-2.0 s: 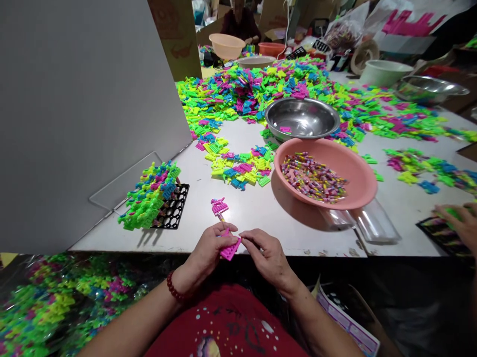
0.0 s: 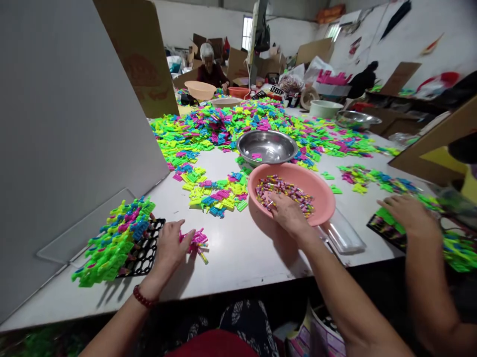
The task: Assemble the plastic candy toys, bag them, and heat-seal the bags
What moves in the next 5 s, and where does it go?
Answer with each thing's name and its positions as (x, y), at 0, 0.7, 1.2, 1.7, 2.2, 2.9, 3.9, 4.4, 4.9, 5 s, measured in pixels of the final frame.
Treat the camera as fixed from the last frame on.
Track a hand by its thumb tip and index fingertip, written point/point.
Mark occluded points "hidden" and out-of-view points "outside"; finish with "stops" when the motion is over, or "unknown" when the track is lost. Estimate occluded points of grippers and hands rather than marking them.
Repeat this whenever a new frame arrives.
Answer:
pink plastic toy: (219, 196) (220, 195) (217, 219) (220, 265) (219, 269) (219, 274) (222, 272) (225, 251) stops
small candy tube: hidden (253, 245) (243, 245) (234, 259) (233, 263) (233, 264) (237, 263) stops
left hand: (195, 230)/(189, 225) (221, 200)/(216, 199) (220, 220)/(213, 214) (228, 261)/(216, 251) (228, 263)/(221, 253) (228, 267)/(222, 270) (228, 260)/(225, 264) (226, 249)/(224, 244) (211, 212)/(210, 212) (207, 209)/(207, 209)
right hand: (273, 205)/(265, 200) (252, 246)/(250, 239) (244, 248)/(239, 239) (234, 262)/(228, 256) (236, 262)/(229, 259) (235, 270)/(227, 264) (222, 278)/(224, 264) (270, 205)/(269, 204) (277, 205)/(280, 209) (279, 205)/(279, 207)

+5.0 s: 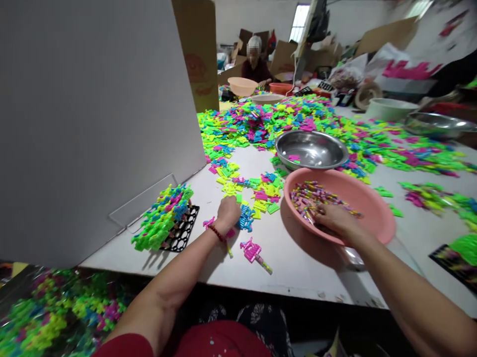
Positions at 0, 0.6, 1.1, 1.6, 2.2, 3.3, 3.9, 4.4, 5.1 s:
blue plastic toy: (245, 223) (249, 218) (250, 229) (255, 262) (255, 271) (260, 272) (261, 270) (256, 267) (171, 268)
small candy tube: hidden (321, 227) (273, 254) (267, 261) (266, 264) (268, 264) (266, 264) hidden hidden
left hand: (239, 205)/(238, 204) (252, 213)/(248, 208) (253, 237)/(247, 228) (262, 269)/(253, 248) (261, 266)/(254, 260) (266, 266)/(258, 261) (267, 262)/(257, 266) (259, 256)/(249, 257) (184, 265)/(181, 255)
right hand: (318, 215)/(317, 217) (320, 228)/(318, 223) (274, 258)/(269, 247) (270, 264)/(263, 256) (272, 264)/(263, 262) (271, 267)/(263, 262) (253, 278)/(259, 265) (250, 276)/(252, 264) (205, 270)/(201, 271)

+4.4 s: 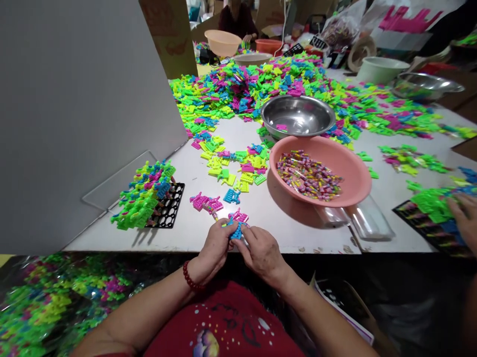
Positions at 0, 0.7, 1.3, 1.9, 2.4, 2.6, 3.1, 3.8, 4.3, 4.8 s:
pink plastic toy: (199, 202) (199, 202) (199, 202) (199, 202) (199, 202) (199, 202) (199, 202) (198, 193) (177, 200) (179, 201)
blue plastic toy: (236, 231) (139, 243) (158, 196) (158, 191) (168, 190) (165, 191) (164, 185) (157, 183) stops
left hand: (242, 222)/(234, 225) (168, 238)/(166, 230) (113, 208)/(130, 203) (124, 204)/(132, 190) (151, 199)/(167, 186) (151, 199)/(167, 185) (155, 203)/(173, 194) (154, 210)/(171, 196) (153, 211)/(168, 193) (153, 212)/(167, 192)
right hand: (235, 241)/(237, 231) (192, 242)/(188, 242) (170, 205)/(169, 205) (175, 206)/(172, 204) (179, 204)/(176, 203) (178, 203)/(176, 203) (178, 207)/(171, 201) (205, 206)/(203, 205) (179, 212)/(176, 214) (180, 212)/(176, 214)

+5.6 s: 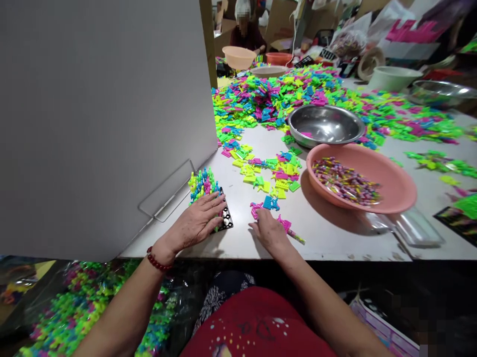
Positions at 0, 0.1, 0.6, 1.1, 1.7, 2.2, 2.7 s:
pink plastic toy with yellow candy stick: (257, 210) (257, 210) (235, 210) (222, 214) (220, 220) stops
pink plastic toy: (285, 224) (285, 224) (285, 224) (285, 224) (285, 224) (268, 215) (226, 177)
small candy tube: (297, 237) (297, 237) (297, 237) (297, 237) (297, 237) (278, 223) hidden
left hand: (219, 220)/(230, 206) (219, 221)/(229, 206) (219, 223)/(230, 207) (218, 223)/(229, 205) (219, 221)/(230, 208) (218, 184)/(219, 175) (220, 183)/(219, 174)
right hand: (250, 224)/(251, 218) (261, 227)/(262, 223) (227, 225)/(225, 224) (225, 230)/(221, 227) (236, 228)/(234, 218) (274, 223)/(270, 223) (219, 183)/(218, 184)

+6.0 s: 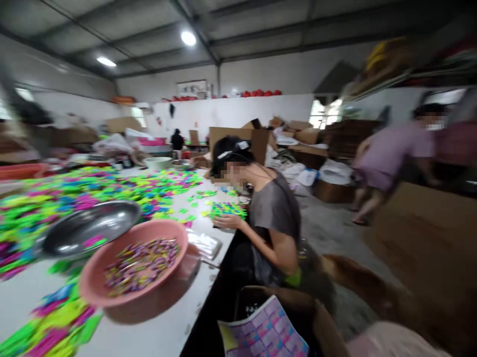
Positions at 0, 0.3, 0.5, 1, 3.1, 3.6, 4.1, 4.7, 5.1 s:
right hand: (143, 344)/(156, 322) outside outside outside unknown

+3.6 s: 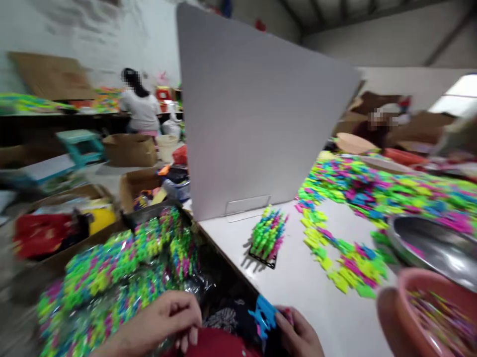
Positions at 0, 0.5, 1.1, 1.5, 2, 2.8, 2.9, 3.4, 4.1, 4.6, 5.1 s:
blue plastic toy: (264, 316) (291, 303) (304, 317) (302, 329) (304, 331) (300, 337) (299, 337) (301, 339) (307, 326) (298, 326) (300, 342)
small candy tube: (288, 316) (318, 311) (333, 340) (328, 343) (320, 347) (318, 344) (319, 344) (320, 345) (318, 341) (318, 340) (318, 345)
left hand: (207, 302)/(203, 325) (291, 293)/(286, 296) (285, 278)/(303, 306) (317, 331)/(309, 328) (319, 337)/(305, 324) (317, 342)/(303, 332) (317, 343)/(303, 333) (314, 338)/(305, 334) (314, 339)/(309, 334) (312, 337)/(301, 307) (318, 346)/(304, 323)
right hand: (279, 311)/(273, 315) (307, 306)/(296, 302) (326, 331)/(317, 329) (319, 338)/(313, 326) (330, 343)/(312, 332) (325, 343)/(309, 338) (327, 343)/(310, 339) (327, 344)/(311, 338) (326, 345)/(312, 333) (326, 347)/(312, 332) (322, 351)/(311, 337)

